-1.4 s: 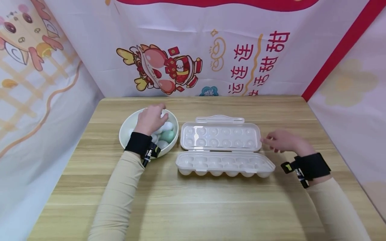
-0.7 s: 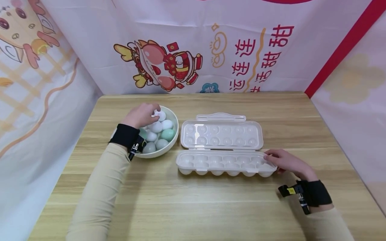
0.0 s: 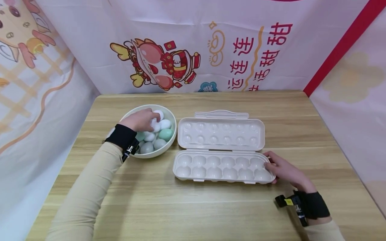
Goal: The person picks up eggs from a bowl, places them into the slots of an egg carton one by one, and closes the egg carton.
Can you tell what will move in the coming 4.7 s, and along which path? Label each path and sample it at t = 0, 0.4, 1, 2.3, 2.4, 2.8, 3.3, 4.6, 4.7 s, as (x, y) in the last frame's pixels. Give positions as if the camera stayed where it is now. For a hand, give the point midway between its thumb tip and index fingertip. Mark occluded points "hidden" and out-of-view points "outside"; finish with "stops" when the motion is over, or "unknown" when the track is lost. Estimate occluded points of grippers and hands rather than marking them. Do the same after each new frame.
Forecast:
white egg: (155, 126) (155, 126) (156, 127) (160, 127) (160, 128) (165, 133) (171, 137) (210, 141) (213, 141)
left hand: (153, 127) (153, 128) (154, 128) (159, 129) (160, 130) (164, 135) (171, 139) (207, 142) (211, 142)

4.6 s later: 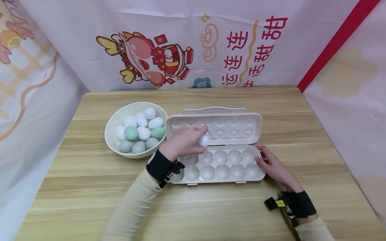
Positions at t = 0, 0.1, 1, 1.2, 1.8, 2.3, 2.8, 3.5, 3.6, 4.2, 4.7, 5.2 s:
white egg: (203, 141) (206, 140) (239, 150) (247, 153) (251, 155) stops
left hand: (201, 141) (204, 141) (238, 152) (245, 154) (250, 155) (251, 155) (251, 154) (249, 154) (249, 155) (227, 151) (180, 146) (159, 141)

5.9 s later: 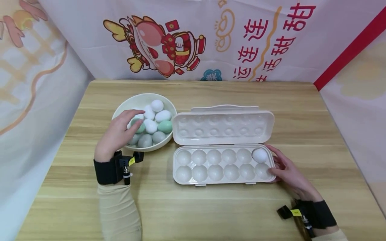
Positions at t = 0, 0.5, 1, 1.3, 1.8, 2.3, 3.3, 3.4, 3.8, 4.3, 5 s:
green egg: (138, 126) (138, 126) (137, 125) (137, 125) (136, 124) (135, 119) (155, 124) (160, 125) (186, 132) (209, 134) (245, 144)
left hand: (141, 118) (140, 113) (140, 119) (139, 121) (138, 123) (137, 119) (157, 125) (161, 126) (188, 133) (212, 135) (246, 143)

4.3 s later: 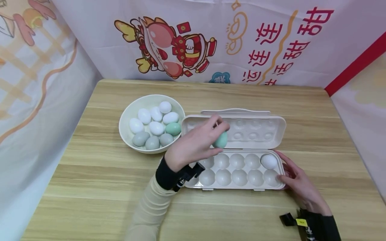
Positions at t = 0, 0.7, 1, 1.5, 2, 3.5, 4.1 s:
green egg: (220, 139) (257, 151) hidden hidden hidden (256, 161) (254, 159)
left hand: (224, 141) (257, 149) (263, 150) (261, 152) (262, 153) (258, 154) (257, 152)

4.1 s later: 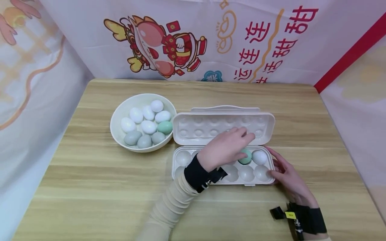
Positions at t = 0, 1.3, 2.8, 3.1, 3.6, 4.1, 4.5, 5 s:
white egg: (157, 106) (157, 106) (158, 105) (157, 105) (156, 104) (156, 108) (158, 114) (159, 120)
left hand: (246, 149) (162, 107) (159, 107) (158, 105) (158, 106) (158, 110) (160, 114) (161, 121)

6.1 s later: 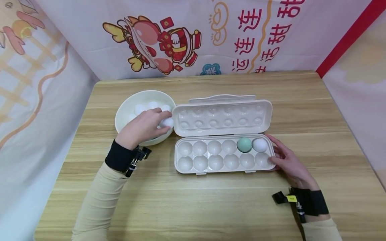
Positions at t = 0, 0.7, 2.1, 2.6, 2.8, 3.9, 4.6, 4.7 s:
white egg: (167, 122) (181, 126) (227, 141) (231, 146) (231, 147) (229, 146) stops
left hand: (168, 123) (180, 128) (224, 143) (227, 146) (228, 146) (225, 144) (205, 138) (199, 136)

